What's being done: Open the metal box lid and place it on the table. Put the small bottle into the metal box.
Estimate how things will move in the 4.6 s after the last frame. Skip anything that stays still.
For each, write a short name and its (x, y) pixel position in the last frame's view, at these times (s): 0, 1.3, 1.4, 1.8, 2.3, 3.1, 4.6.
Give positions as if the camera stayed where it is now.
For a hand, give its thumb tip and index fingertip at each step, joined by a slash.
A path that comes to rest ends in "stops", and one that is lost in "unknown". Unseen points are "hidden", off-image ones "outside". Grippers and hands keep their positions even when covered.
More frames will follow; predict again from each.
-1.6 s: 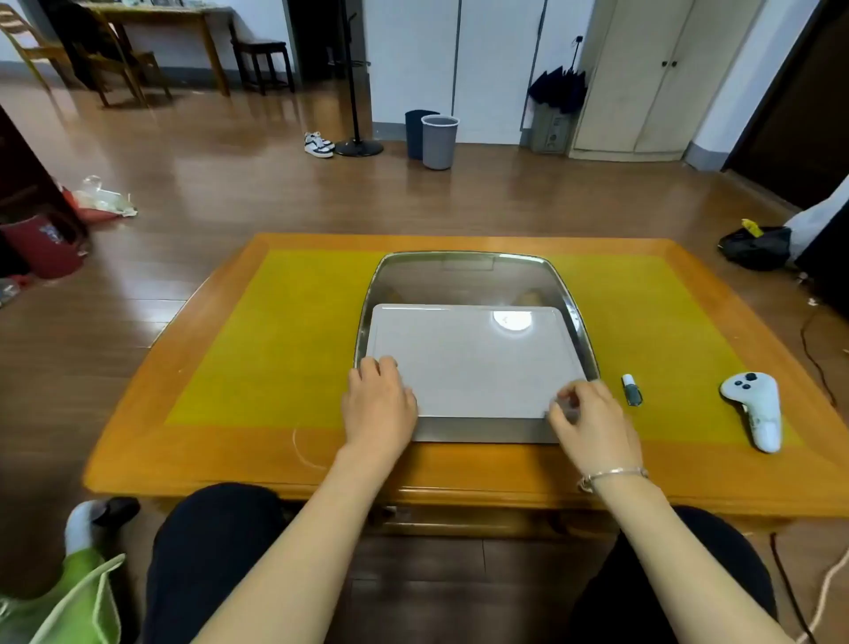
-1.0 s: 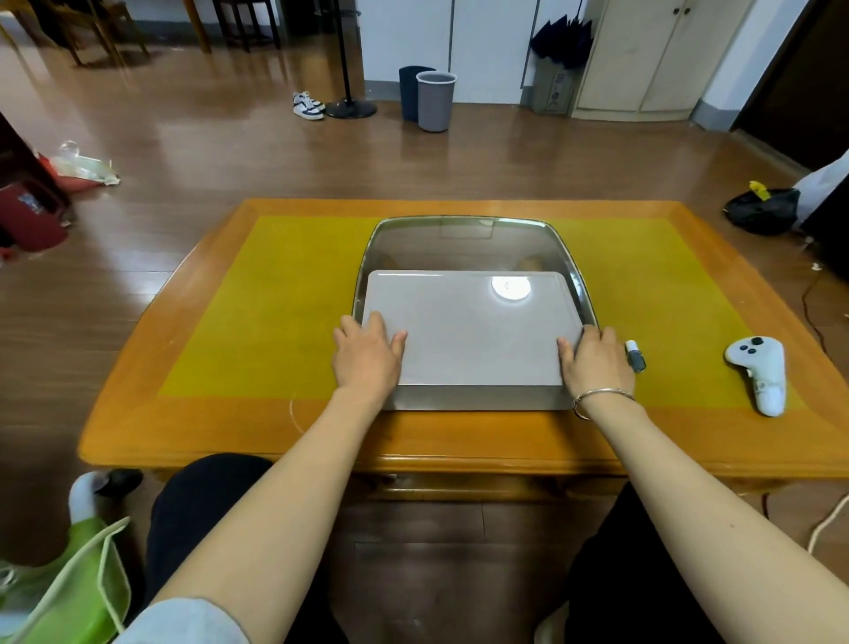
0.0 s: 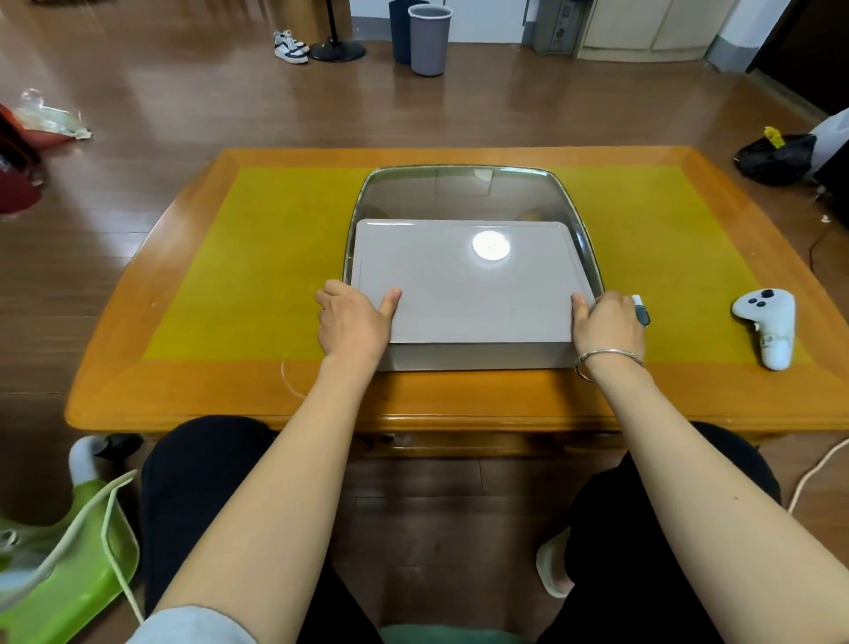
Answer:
gray box lid: (468, 280) (478, 273) (482, 267) (534, 163) (498, 170) (369, 225) (262, 292)
left hand: (394, 289)/(337, 290) (393, 288)/(349, 283) (393, 278)/(350, 271) (418, 202)/(390, 165) (419, 60)/(435, 142) (283, 260)/(281, 236) (247, 297)/(213, 278)
right hand: (581, 293)/(604, 304) (568, 271)/(582, 296) (573, 267)/(581, 274) (619, 181)/(644, 178) (552, 202)/(560, 212) (458, 269)/(461, 263) (393, 308)/(404, 287)

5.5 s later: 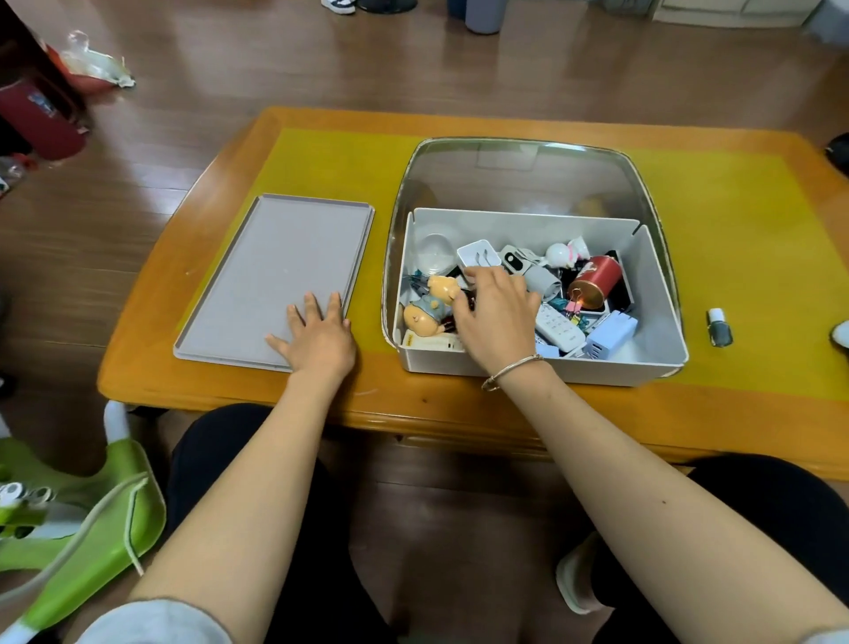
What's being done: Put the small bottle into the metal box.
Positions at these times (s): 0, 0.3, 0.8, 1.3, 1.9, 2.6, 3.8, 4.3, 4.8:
gray metal box: (535, 295) (535, 295) (532, 297) (500, 326) (489, 328) (486, 330) (506, 338) (497, 336) (499, 337)
small dark bottle with white cap: (719, 328) (719, 328) (719, 328) (719, 328) (720, 319) (697, 328) (617, 298) (639, 286) (636, 286)
red cylindrical can: (594, 281) (594, 281) (594, 281) (594, 281) (594, 281) (594, 281) (594, 281) (607, 309) (584, 309)
left hand: (343, 317)/(331, 293) (399, 256)/(380, 245) (413, 292)/(402, 230) (372, 319)/(366, 259) (366, 324)/(361, 259) (358, 312)/(351, 267) (377, 320)/(366, 258) (603, 359)/(610, 303) (558, 341)/(584, 314)
right hand: (462, 290)/(468, 272) (577, 290)/(584, 262) (664, 326)/(671, 276) (634, 348)/(641, 305) (693, 345)/(712, 313) (700, 339)/(708, 326) (616, 306)/(618, 287) (640, 294)/(642, 278) (638, 297)/(639, 279)

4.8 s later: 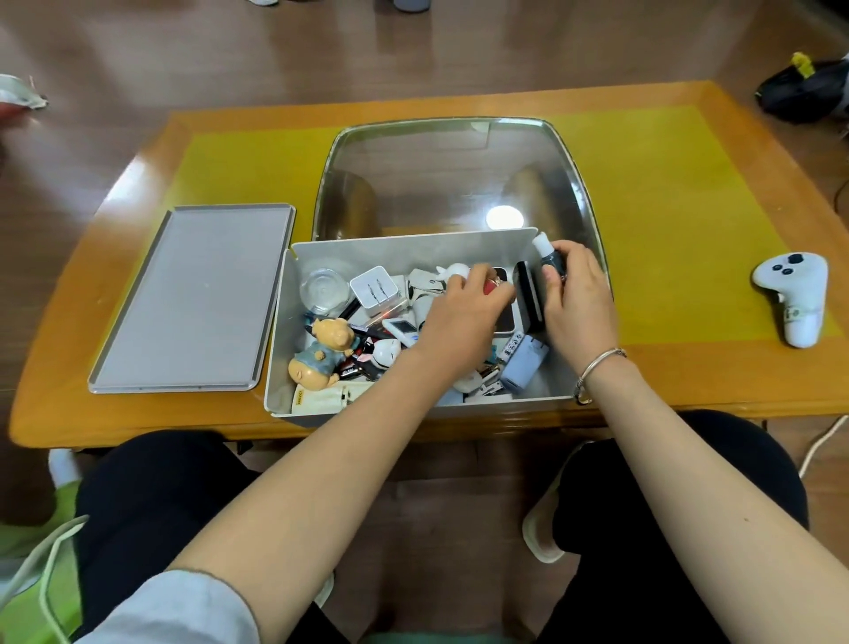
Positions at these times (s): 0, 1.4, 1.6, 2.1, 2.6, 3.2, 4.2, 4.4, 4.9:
small dark bottle with white cap: (550, 255) (558, 259) (558, 258) (559, 258) (557, 257) (556, 257) (556, 257) (555, 256) (530, 267)
white and pink unicorn doll: (455, 274) (455, 274) (455, 274) (455, 274) (455, 274) (517, 291) (355, 302) (331, 304) (331, 304)
red cylindrical can: (491, 285) (380, 314) stops
black pocket wifi device with white rim: (504, 312) (473, 282) (472, 281) (475, 270) (446, 367) (455, 371) stops
black and white oblong device: (527, 296) (505, 274) (503, 274) (513, 261) (439, 341) (402, 339) stops
left hand: (481, 321)/(502, 290) (517, 322)/(510, 284) (526, 322)/(511, 287) (521, 313)/(523, 283) (412, 357)/(467, 319) (506, 298)/(512, 264) (366, 275)/(372, 249) (489, 292)/(484, 264) (499, 329)/(478, 308)
right hand: (550, 266)/(551, 248) (559, 267)/(560, 250) (559, 266)/(559, 249) (560, 265)/(560, 250) (558, 266)/(559, 250) (557, 267)/(558, 250) (556, 266)/(557, 249) (556, 267)/(555, 249) (527, 281)/(532, 262)

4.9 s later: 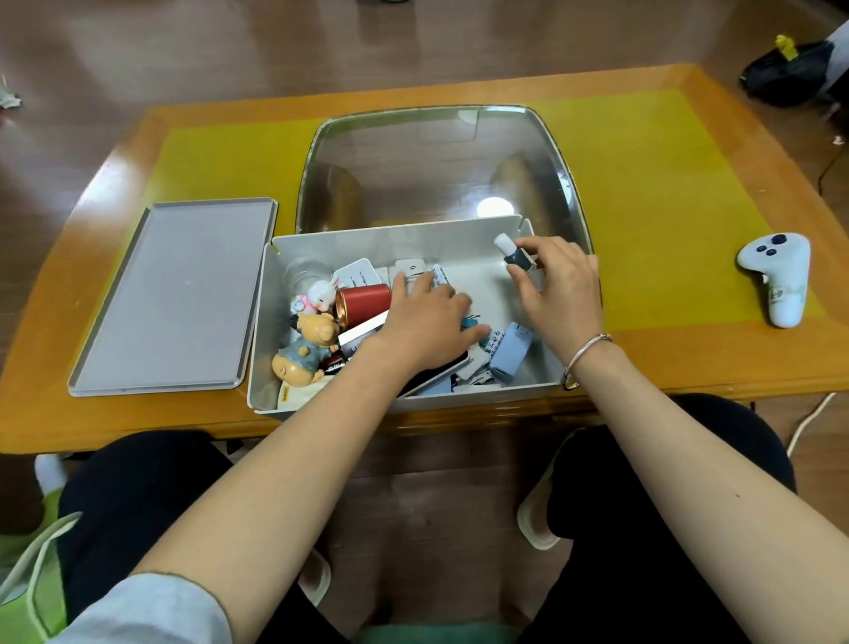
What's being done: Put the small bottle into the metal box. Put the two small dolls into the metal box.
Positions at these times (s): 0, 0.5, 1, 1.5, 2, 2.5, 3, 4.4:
small dark bottle with white cap: (515, 254) (505, 260) (498, 292) (503, 281) (509, 270) (509, 271) (508, 275) (496, 276)
left hand: (486, 317)/(465, 297) (507, 261)/(501, 268) (501, 278)/(488, 269) (492, 302)/(487, 295) (510, 308)/(513, 264) (499, 317)/(507, 274) (482, 307)/(508, 262) (267, 331)/(264, 287)
right hand: (513, 268)/(517, 248) (502, 276)/(508, 258) (536, 281)/(526, 276) (537, 279)/(529, 271) (538, 275)/(531, 270) (539, 276)/(534, 274) (537, 280)/(537, 271) (325, 301)/(322, 278)

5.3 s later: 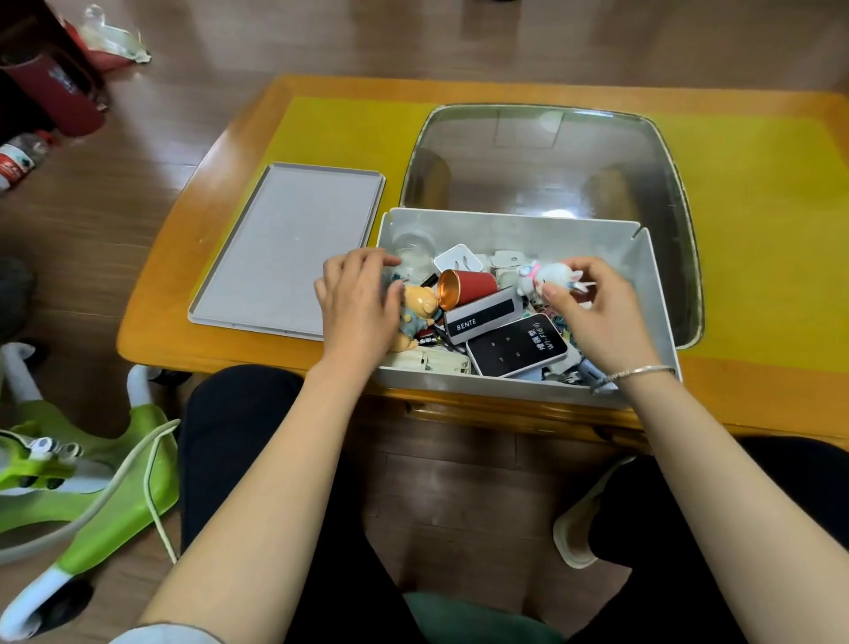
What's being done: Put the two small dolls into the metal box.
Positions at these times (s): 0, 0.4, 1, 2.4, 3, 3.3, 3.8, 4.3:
white and pink unicorn doll: (550, 279) (586, 287) (597, 290) (582, 298) (580, 300) (594, 292) (544, 258) (516, 271)
white doll with black hat: hidden hidden hidden hidden (469, 317) (459, 277) (432, 261) (425, 253)
red cylindrical can: (467, 288) (481, 288) (491, 284) (459, 285) stops
tan bear figurine in blue shirt: (414, 313) hidden hidden (396, 286) (409, 281) hidden hidden hidden
left hand: (398, 281)/(392, 258) (463, 295)/(480, 269) (485, 305)/(483, 278) (464, 325)/(486, 295) (465, 327)/(466, 294) (461, 295)/(453, 262) (442, 276)/(426, 245) (438, 266)/(425, 235)
right hand: (544, 285)/(553, 268) (580, 295)/(591, 276) (593, 294)/(604, 275) (576, 300)/(586, 283) (576, 299)/(586, 282) (589, 289)/(597, 274) (540, 245)/(547, 253) (520, 256)/(526, 282)

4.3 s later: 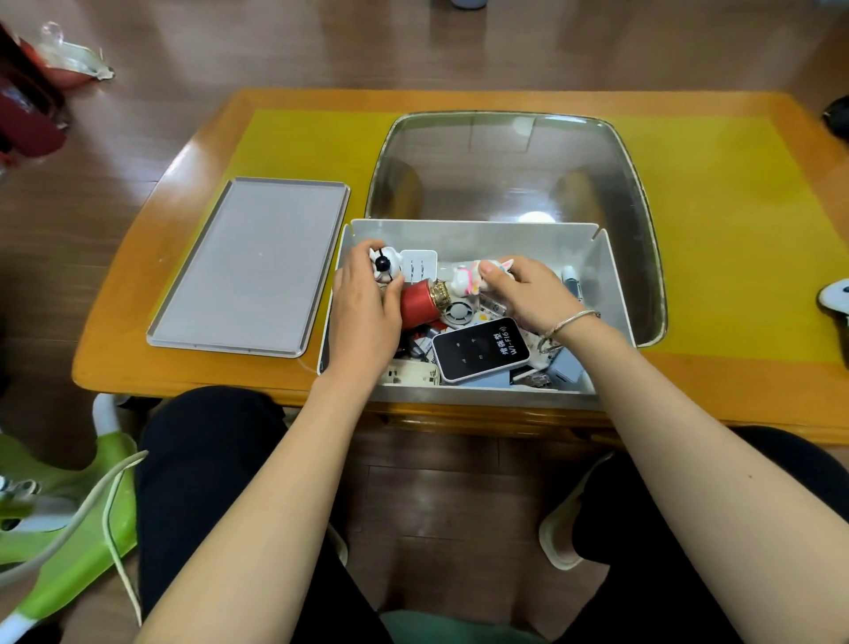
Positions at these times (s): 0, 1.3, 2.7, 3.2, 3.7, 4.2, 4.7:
white and pink unicorn doll: (478, 277) (561, 254) (553, 263) stops
white doll with black hat: (385, 264) (511, 265) (515, 268) (526, 263) (531, 264) stops
left hand: (398, 276)/(384, 246) (508, 277)/(506, 248) (521, 275)/(516, 253) (531, 276)/(523, 248) (525, 263)/(523, 243) stops
right hand: (481, 262)/(490, 288) (558, 257)/(567, 237) (562, 254)/(560, 243) (556, 256)/(560, 240) (557, 256)/(562, 241) stops

